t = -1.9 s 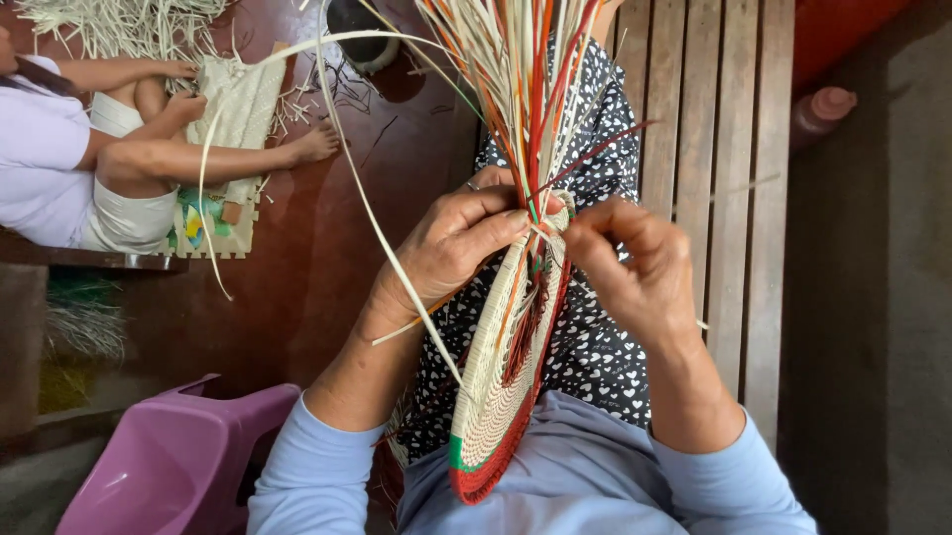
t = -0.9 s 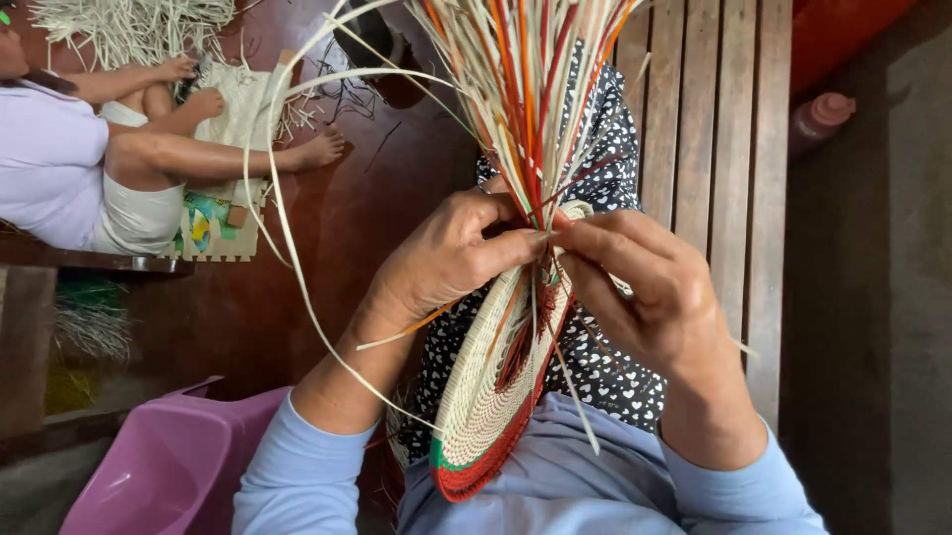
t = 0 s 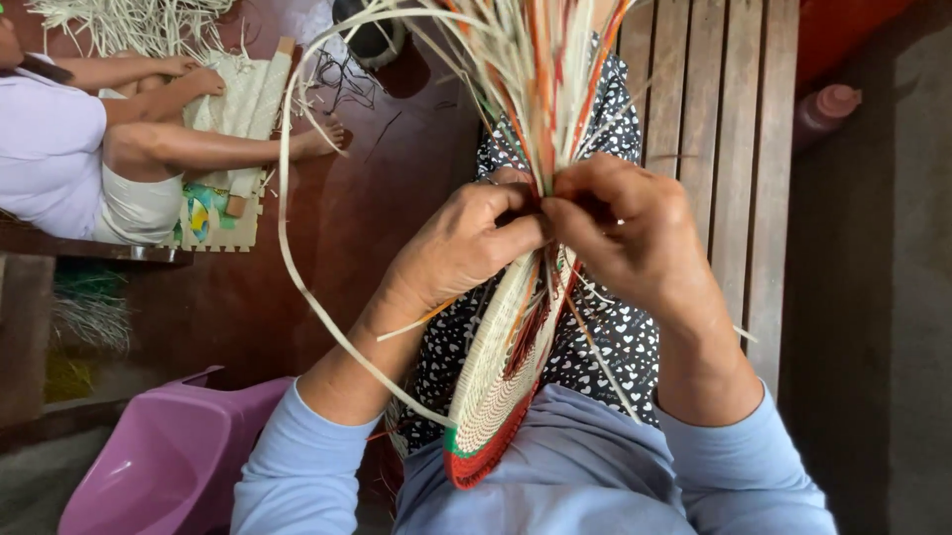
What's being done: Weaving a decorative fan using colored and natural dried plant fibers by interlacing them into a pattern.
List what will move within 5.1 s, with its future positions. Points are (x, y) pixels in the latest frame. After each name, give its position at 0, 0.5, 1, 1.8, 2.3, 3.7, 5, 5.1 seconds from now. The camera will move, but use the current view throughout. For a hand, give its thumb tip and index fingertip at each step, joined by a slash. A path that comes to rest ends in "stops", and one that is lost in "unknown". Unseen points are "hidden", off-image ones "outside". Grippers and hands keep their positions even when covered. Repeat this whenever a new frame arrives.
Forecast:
woven fan with long fiber strands: (515, 330) (519, 325) (519, 325) (524, 324) (528, 320) (517, 318) (504, 329) (495, 333)
left hand: (550, 224)/(530, 244) (557, 198)/(542, 239) (566, 199)/(555, 242) (554, 209)/(540, 244) (565, 208)/(553, 239) (550, 191)/(535, 234) (549, 210)/(534, 233) (541, 216)/(520, 234)
right hand: (550, 205)/(554, 199) (573, 208)/(594, 193) (584, 194)/(593, 195) (582, 178)/(587, 176) (562, 177)/(574, 160) (569, 200)/(563, 206) (531, 277)/(522, 273) (518, 316)/(515, 313)

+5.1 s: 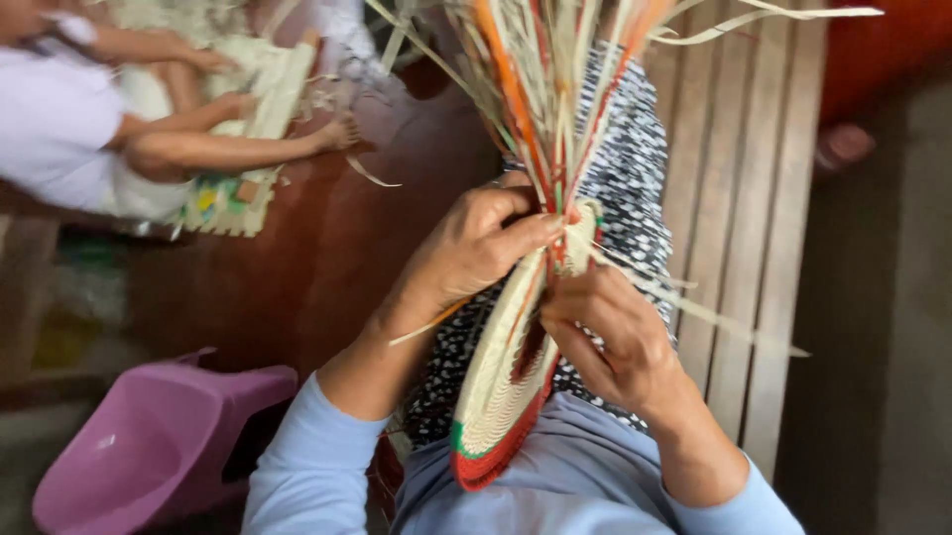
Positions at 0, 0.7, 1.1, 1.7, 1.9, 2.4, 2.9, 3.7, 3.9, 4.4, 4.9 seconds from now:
woven fan with long fiber strands: (521, 334) (500, 338) (521, 352) (523, 356) (513, 356) (513, 357) (523, 352) (513, 361) (512, 361) (511, 365) (506, 344)
left hand: (574, 224)/(549, 240) (469, 242)/(498, 234) (527, 264)/(540, 262) (578, 256)/(607, 242) (570, 253)/(597, 236) (547, 259)/(565, 262) (574, 263)/(606, 254) (556, 273)/(582, 248) (566, 237)/(593, 226) (564, 189)/(565, 218) (529, 160)/(537, 179)
right hand: (544, 319)/(541, 317) outside/(739, 507) (531, 277)/(542, 240) (536, 121)/(508, 124) (584, 135)/(486, 135) (497, 186)/(492, 176) (579, 11)/(630, 71) (505, 21)/(517, 83) (500, 25)/(522, 91) (483, 22)/(508, 117) (615, 86)/(604, 106)

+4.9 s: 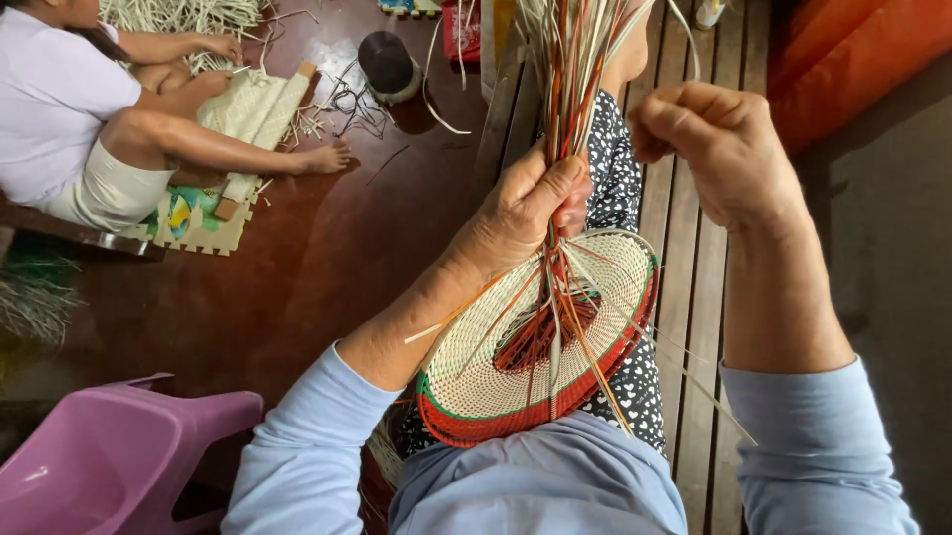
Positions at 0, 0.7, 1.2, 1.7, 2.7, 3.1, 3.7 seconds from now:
left hand: (578, 159)/(580, 179) (576, 158)/(581, 166) (570, 168)/(573, 181) (575, 173)/(572, 191) (565, 164)/(577, 177) stops
right hand: (649, 107)/(637, 124) (599, 127)/(591, 131) (621, 71)/(623, 114) (591, 72)/(596, 86) (664, 88)/(641, 86) (695, 108)/(687, 81) (671, 132)/(661, 97)

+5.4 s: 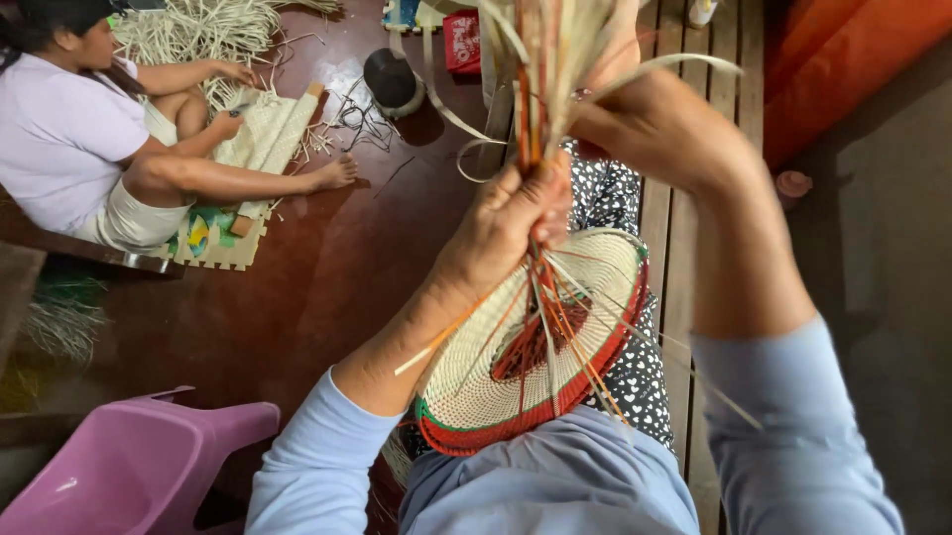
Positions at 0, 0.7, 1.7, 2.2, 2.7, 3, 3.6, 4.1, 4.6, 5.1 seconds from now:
woven fan with long fiber strands: (535, 336) (528, 333) (536, 350) (514, 357) (536, 359) (532, 356) (534, 355) (526, 344) (528, 334) (532, 345)
left hand: (553, 176)/(577, 181) (530, 170)/(536, 181) (549, 194)/(538, 225) (528, 208)/(555, 172) (518, 203)/(537, 176) (522, 208)/(561, 189) (523, 223)/(507, 231) (528, 201)/(532, 204) (507, 157)/(534, 164) (531, 164)/(564, 158)
right hand: (561, 111)/(595, 152) (574, 169)/(552, 160) (518, 163)/(553, 181) (515, 252)/(499, 237) (520, 157)/(525, 169) (474, 159)/(504, 141) (521, 171)/(527, 207) (509, 206)/(494, 196) (598, 103)/(597, 131) (536, 85)/(548, 97)

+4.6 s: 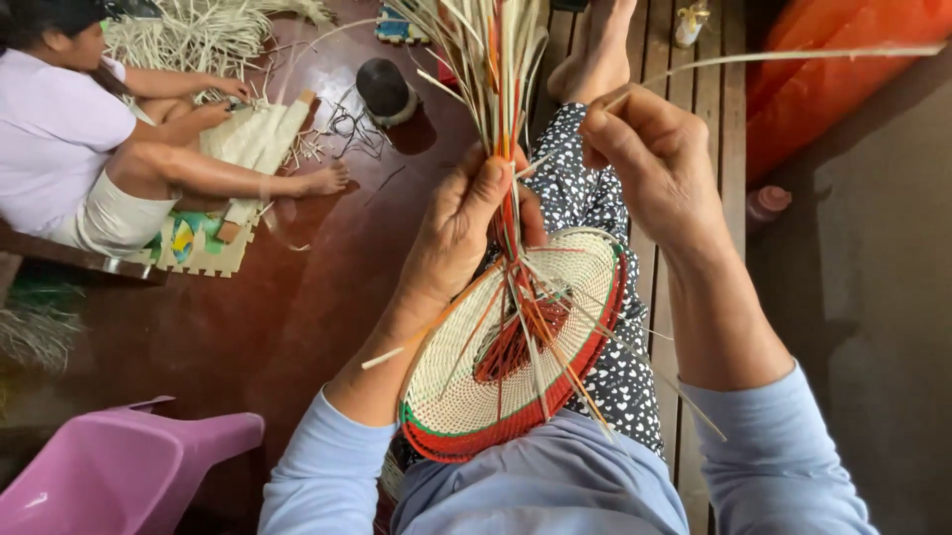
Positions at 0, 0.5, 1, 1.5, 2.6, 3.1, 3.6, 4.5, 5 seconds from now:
left hand: (502, 166)/(528, 173) (526, 173)/(557, 168) (519, 171)/(535, 156) (489, 138)/(528, 140) (512, 138)/(519, 157) (468, 119)/(511, 127) (501, 128)/(539, 115) (484, 125)/(505, 120) (491, 122)/(531, 110)
right hand: (590, 116)/(588, 143) (529, 97)/(541, 109) (479, 130)/(515, 137) (587, 102)/(591, 83) (486, 117)/(509, 123) (570, 93)/(558, 99) (523, 74)/(559, 116) (538, 164)/(537, 180) (542, 170)/(539, 177)

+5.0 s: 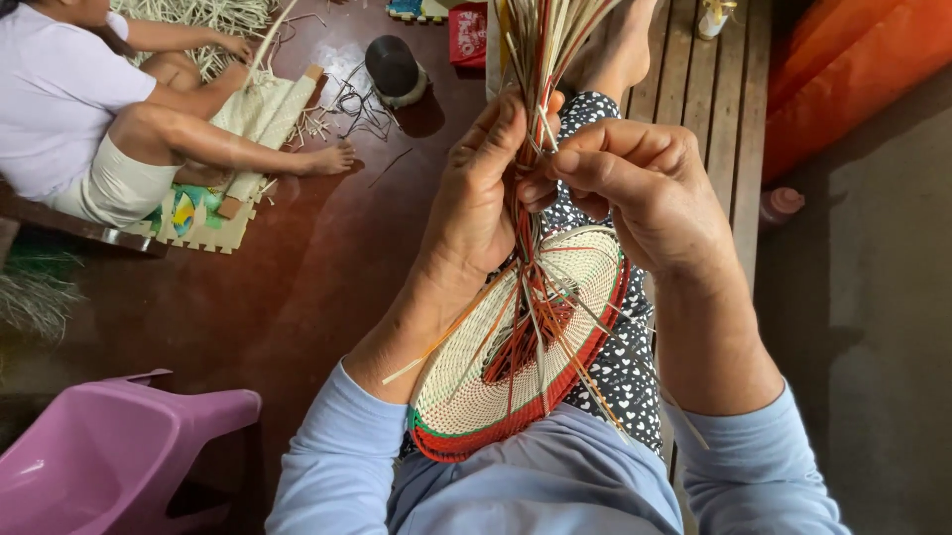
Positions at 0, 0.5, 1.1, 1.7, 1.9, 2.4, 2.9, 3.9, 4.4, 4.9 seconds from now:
woven fan with long fiber strands: (524, 339) (516, 338) (516, 337) (514, 336) (516, 335) (517, 334) (512, 339) (500, 335) (508, 331) (515, 328)
left hand: (514, 108)/(555, 97) (504, 108)/(548, 101) (511, 108)/(558, 102) (503, 104)/(551, 97) (504, 106)/(533, 107) (512, 109)/(547, 106) (516, 123)/(537, 156) (464, 49)/(460, 75) (136, 22)/outside (249, 202)/(257, 178)
right hand: (564, 161)/(560, 169) (546, 151)/(539, 168) (537, 127)/(562, 171) (518, 116)/(546, 72) (516, 117)/(525, 71) (533, 102)/(550, 102) outside/(695, 32) (508, 230)/(522, 249) (512, 227)/(527, 247) (539, 233)/(533, 238)

